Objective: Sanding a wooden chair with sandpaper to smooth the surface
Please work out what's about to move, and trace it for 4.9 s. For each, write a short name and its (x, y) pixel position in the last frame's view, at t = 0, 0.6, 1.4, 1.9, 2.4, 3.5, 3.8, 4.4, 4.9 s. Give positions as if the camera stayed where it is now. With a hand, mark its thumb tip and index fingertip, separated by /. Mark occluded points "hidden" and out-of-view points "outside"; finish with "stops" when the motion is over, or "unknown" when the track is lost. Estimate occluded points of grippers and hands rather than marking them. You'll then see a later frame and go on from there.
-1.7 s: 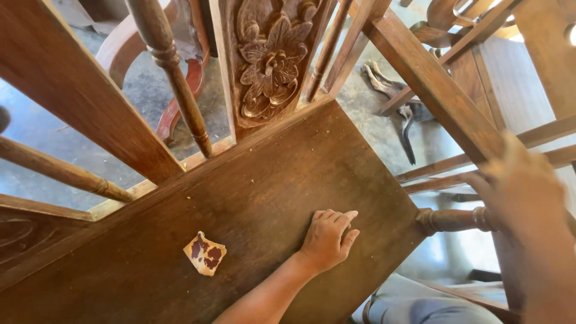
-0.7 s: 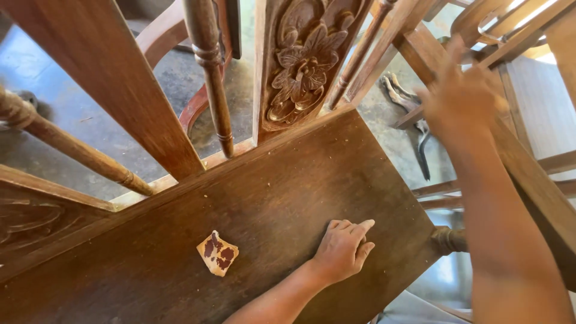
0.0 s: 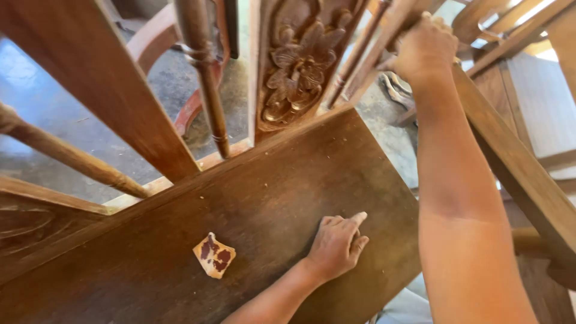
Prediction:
worn folded sheet of sandpaper: hidden hidden hidden hidden hidden hidden hidden outside (571, 289)
left hand: (364, 238)/(365, 214) (371, 246)/(374, 223) (371, 254)/(377, 234) (366, 251)/(369, 229) (364, 243)/(365, 219) (363, 243)/(366, 220) (363, 244)/(366, 221) (366, 246)/(372, 225) (436, 255)/(445, 240)
right hand: (384, 64)/(415, 45) (508, 152)/(528, 141) (441, 88)/(470, 64) (449, 137)/(475, 96) (466, 140)/(457, 124) (469, 92)/(471, 73) (567, 205)/outside outside outside

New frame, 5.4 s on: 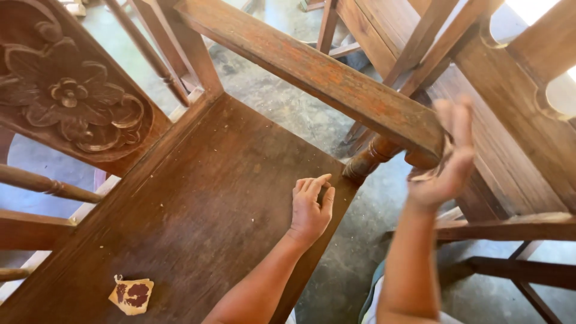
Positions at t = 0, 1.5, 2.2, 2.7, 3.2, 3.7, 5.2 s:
worn folded sheet of sandpaper: (432, 169) hidden (451, 140) (453, 131) (455, 122) (419, 108) (405, 111)
left hand: (331, 192)/(331, 176) (342, 192)/(343, 179) (347, 198)/(347, 184) (347, 198)/(348, 185) (342, 200)/(343, 188) (340, 198)/(341, 185) (338, 198)/(337, 184)
right hand: (467, 149)/(453, 107) (449, 144)/(449, 100) (465, 140)/(435, 122) (417, 124)/(411, 92) (379, 106)/(390, 75) (347, 85)/(363, 59) (328, 89)/(349, 54)

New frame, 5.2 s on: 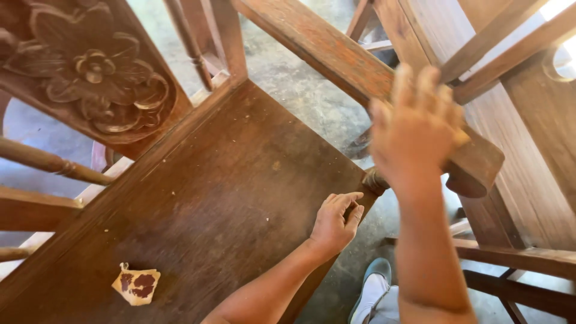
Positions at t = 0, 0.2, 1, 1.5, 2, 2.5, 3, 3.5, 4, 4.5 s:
worn folded sheet of sandpaper: (459, 138) (378, 70) (427, 263) (388, 245) (406, 181) (414, 158) (404, 170) (416, 184) (420, 181) (424, 178)
left hand: (359, 210)/(361, 195) (348, 203)/(351, 190) (343, 210)/(349, 197) (380, 235)/(389, 220) (417, 176)/(425, 169) (411, 160)/(420, 146) (407, 155)/(422, 161) (416, 182)/(417, 158) (420, 180)/(416, 155) (448, 194)/(440, 168)
right hand: (377, 100)/(406, 64) (296, 60)/(313, 10) (449, 246)/(455, 243) (473, 222)/(496, 222) (438, 108)/(440, 116) (449, 125)/(447, 121) (424, 146)/(441, 104) (429, 149)/(448, 110) (432, 146)/(453, 111) (431, 142)/(455, 109)

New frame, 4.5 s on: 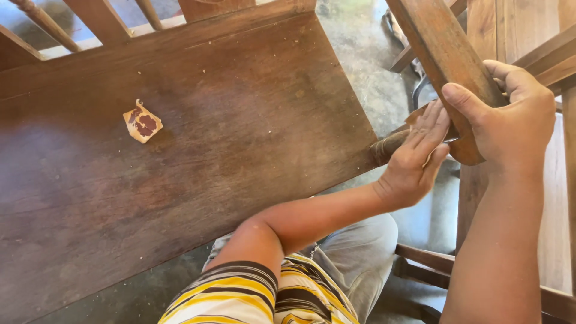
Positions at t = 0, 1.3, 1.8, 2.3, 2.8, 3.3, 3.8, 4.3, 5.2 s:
worn folded sheet of sandpaper: (427, 121) (394, 143) hidden hidden hidden hidden hidden hidden (432, 118)
left hand: (443, 149)/(446, 111) (394, 134)/(403, 126) (426, 132)/(437, 105) (412, 117)/(430, 123) (433, 108)/(444, 129) (410, 112)/(424, 108) (418, 132)/(433, 109) (437, 130)/(452, 102) (417, 137)/(432, 124)
right hand: (450, 90)/(491, 65) (449, 91)/(483, 65) (449, 89)/(486, 64) (441, 93)/(496, 53) (437, 94)/(492, 59) (438, 93)/(484, 62) (444, 92)/(492, 61) (447, 93)/(500, 59) (449, 93)/(494, 62)

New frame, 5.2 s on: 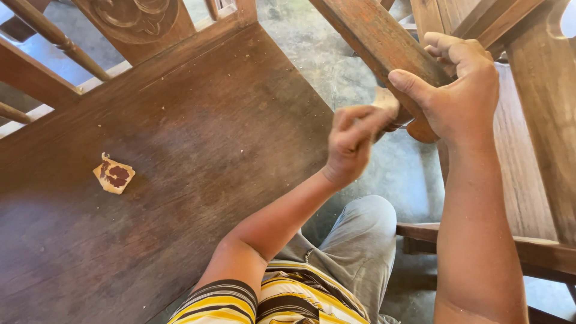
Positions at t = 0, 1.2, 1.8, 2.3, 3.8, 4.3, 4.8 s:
worn folded sheet of sandpaper: (387, 104) (388, 121) (382, 120) (387, 112) (366, 134) (371, 139) (369, 138)
left hand: (378, 125)/(387, 111) (400, 119)/(389, 115) (395, 124)/(383, 121) (398, 112)/(382, 109) (387, 117)/(368, 112) (390, 123)/(372, 120) (395, 125)/(369, 122)

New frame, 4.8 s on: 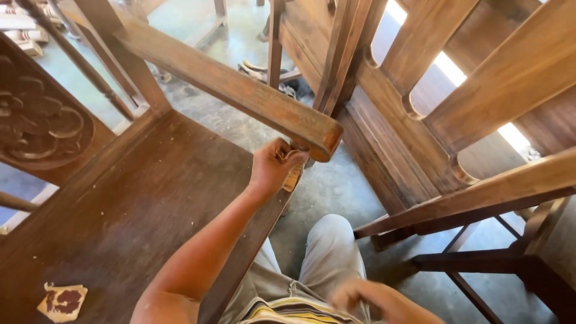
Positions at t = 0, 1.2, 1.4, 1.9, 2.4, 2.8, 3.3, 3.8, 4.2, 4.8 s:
worn folded sheet of sandpaper: (292, 171) (287, 165) (290, 156) (276, 149) (280, 153) (296, 163) (301, 162) (296, 168) (290, 158) (293, 157)
left hand: (305, 155)/(286, 159) (294, 156)/(286, 156) (298, 150)/(284, 152) (287, 142)/(275, 149) (289, 143)/(274, 150) (296, 153)/(281, 155) (302, 149)/(287, 156) (297, 146)/(281, 153) (298, 147)/(279, 151) (279, 134)/(283, 141)
right hand: (338, 319)/(325, 285) (365, 163)/(374, 153) (311, 102)/(306, 104) (303, 107)/(312, 122) (308, 109)/(305, 112) (305, 166)/(311, 164) (312, 163)/(313, 166) (310, 165)/(311, 165) (333, 158)/(338, 151) (289, 106)/(299, 103)

